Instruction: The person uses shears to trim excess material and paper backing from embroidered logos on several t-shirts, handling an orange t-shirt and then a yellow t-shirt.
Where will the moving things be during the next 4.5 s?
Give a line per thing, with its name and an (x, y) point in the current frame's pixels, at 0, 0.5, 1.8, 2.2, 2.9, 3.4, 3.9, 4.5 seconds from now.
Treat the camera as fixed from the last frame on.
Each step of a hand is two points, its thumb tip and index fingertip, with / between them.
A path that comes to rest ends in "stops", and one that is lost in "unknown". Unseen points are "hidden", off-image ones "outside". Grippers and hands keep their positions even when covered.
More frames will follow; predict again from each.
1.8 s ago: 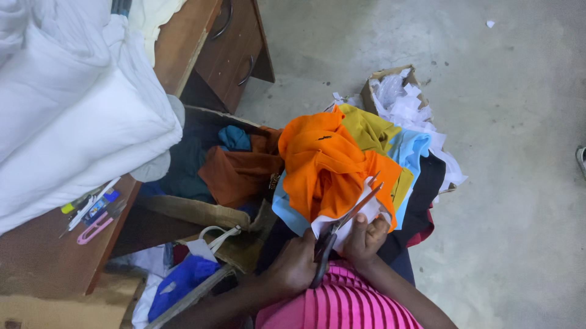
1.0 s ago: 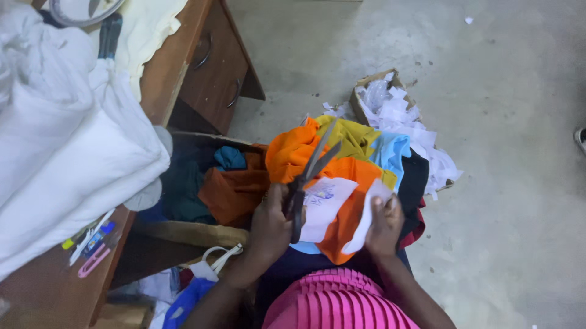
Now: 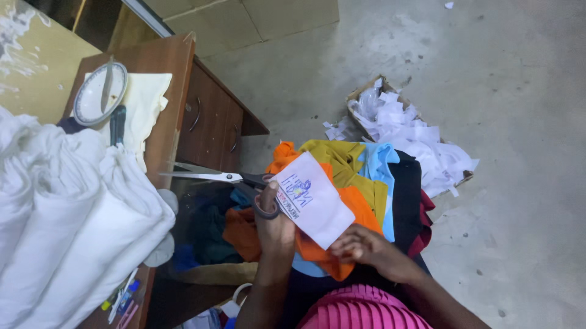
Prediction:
large black-handled shears: (240, 179) (291, 226) (308, 215) (319, 255) (323, 273) (324, 267) (324, 264) (296, 268)
orange t-shirt: (325, 206) (305, 230) (299, 225) (309, 223) (305, 225) (309, 224) (300, 224) (307, 219)
white backing paper sheet: (313, 198) (328, 211) (358, 204) (369, 199) (367, 204) (372, 210) (362, 222) (347, 235)
left hand: (272, 186)/(274, 178) (327, 244)/(319, 229) (327, 251)/(323, 232) (314, 289)/(315, 278) (313, 311)/(311, 291) (311, 300)/(306, 288) (312, 297)/(303, 283) (265, 292)/(266, 279)
right hand: (355, 248)/(344, 232) (338, 182)/(344, 177) (323, 238)/(331, 237) (354, 214)/(356, 225) (357, 226)/(365, 242) (362, 233)/(358, 239) (342, 247)/(337, 248) (363, 231)/(349, 225)

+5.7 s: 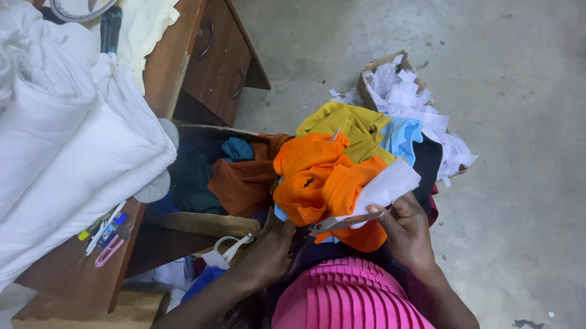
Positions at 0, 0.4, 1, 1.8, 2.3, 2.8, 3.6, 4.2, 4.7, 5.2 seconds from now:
large black-handled shears: (319, 228) (322, 235) (320, 235) (321, 236) (301, 216) (310, 241) (317, 222) (349, 195) (348, 165) (315, 158)
white backing paper sheet: (383, 189) (379, 200) (374, 200) (367, 218) (358, 218) (347, 234) (333, 244) (502, 193) (392, 194) (348, 203)
left hand: (292, 256)/(297, 227) (297, 266)/(302, 231) (292, 267)/(294, 246) (303, 271)/(297, 255) (275, 236)/(276, 217) (283, 276)/(280, 263) (302, 255)/(300, 237) (358, 229)/(355, 214) (376, 200)/(364, 173) (336, 195)/(323, 182)
right hand: (374, 209)/(371, 208) (368, 219)/(362, 213) (362, 219)/(354, 220) (344, 239)/(347, 222) (357, 234)/(355, 217) (341, 248)/(353, 205) (337, 255)/(331, 226) (501, 208)/(517, 190) (392, 204)/(387, 201) (379, 287)/(416, 198)

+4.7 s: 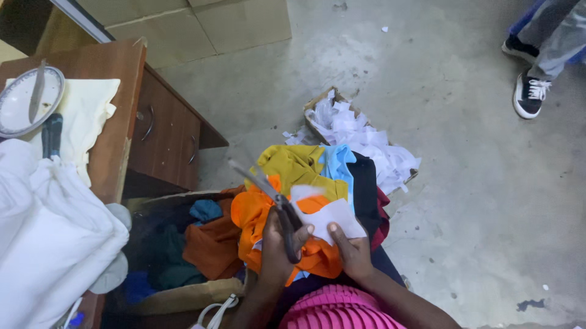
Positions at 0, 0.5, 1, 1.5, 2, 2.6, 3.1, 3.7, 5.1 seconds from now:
large black-handled shears: (280, 203) (253, 205) (274, 212) (268, 203) (221, 208) (233, 221) (268, 253) (259, 183) (284, 206)
white backing paper sheet: (328, 218) (294, 237) (306, 243) (302, 232) (386, 163) hidden hidden hidden hidden
left hand: (312, 228)/(296, 207) (281, 232)/(267, 224) (290, 238)/(273, 231) (289, 226)/(272, 220) (255, 232)/(244, 223) (267, 246)/(252, 226) (269, 278)/(263, 267) (250, 200)/(241, 201) (281, 234)/(272, 226)
right hand: (333, 227)/(329, 225) (319, 308)/(337, 216) (370, 295)/(348, 208) (305, 229)/(302, 216) (377, 148)/(377, 146) (319, 196)/(341, 149) (328, 284)/(353, 221) (330, 320)/(350, 245) (489, 177)/(444, 132)

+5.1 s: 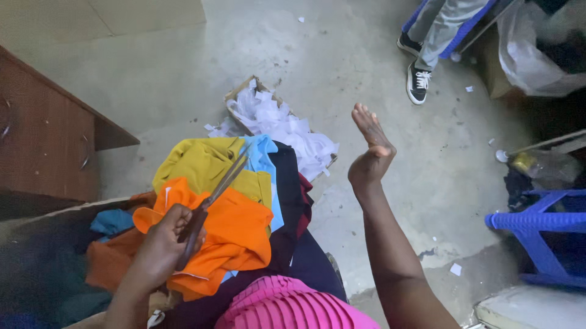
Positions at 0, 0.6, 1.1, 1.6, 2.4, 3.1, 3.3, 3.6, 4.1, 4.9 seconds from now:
large black-handled shears: (205, 206) (200, 221) (179, 249) (200, 229) (167, 219) (156, 249) (134, 257) (128, 240) (113, 235) (174, 255)
orange t-shirt: (215, 233) (215, 233) (215, 233) (215, 233) (209, 238) (193, 239) (193, 239) (198, 250) (202, 203) (203, 230)
left hand: (205, 236)/(193, 230) (206, 253)/(196, 241) (175, 284)/(172, 273) (201, 258)/(198, 249) (205, 247)/(188, 232) (183, 278)/(166, 265) (165, 281)/(148, 267) (151, 258)/(133, 258) (155, 244)/(137, 241) (201, 290)/(194, 264)
right hand: (387, 157)/(352, 118) (285, 72)/(270, 108) (151, 88)/(165, 47) (357, 92)/(366, 70) (228, 237)/(228, 214) outside outside/(244, 295) (179, 243)/(175, 218) (245, 227)/(239, 220) (191, 218)/(211, 211)

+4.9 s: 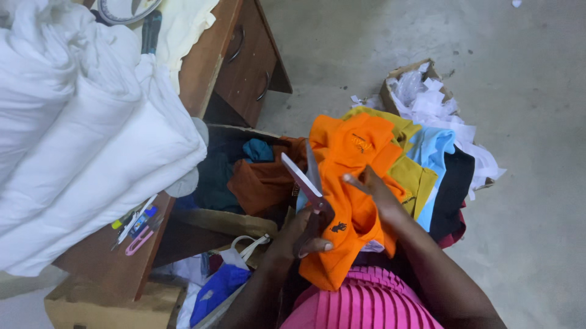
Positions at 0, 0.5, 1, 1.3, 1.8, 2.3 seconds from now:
large black-handled shears: (320, 201) (259, 176) (297, 187) (237, 212) (213, 225) (290, 190)
orange t-shirt: (351, 192) (332, 186) (324, 216) (296, 215) (231, 230) (237, 231)
mustard yellow t-shirt: (403, 160) (403, 160) (403, 160) (403, 160) (403, 160) (371, 167)
left hand: (333, 242)/(332, 217) (290, 204)/(280, 178) (302, 214)/(287, 192) (250, 223)/(235, 210) (210, 232)/(195, 236) (303, 207)/(291, 201)
right hand: (347, 177)/(359, 177) (332, 245)/(335, 233) (315, 204)/(312, 200) (257, 225)/(249, 220) (312, 230)/(307, 221) (423, 184)/(436, 199)

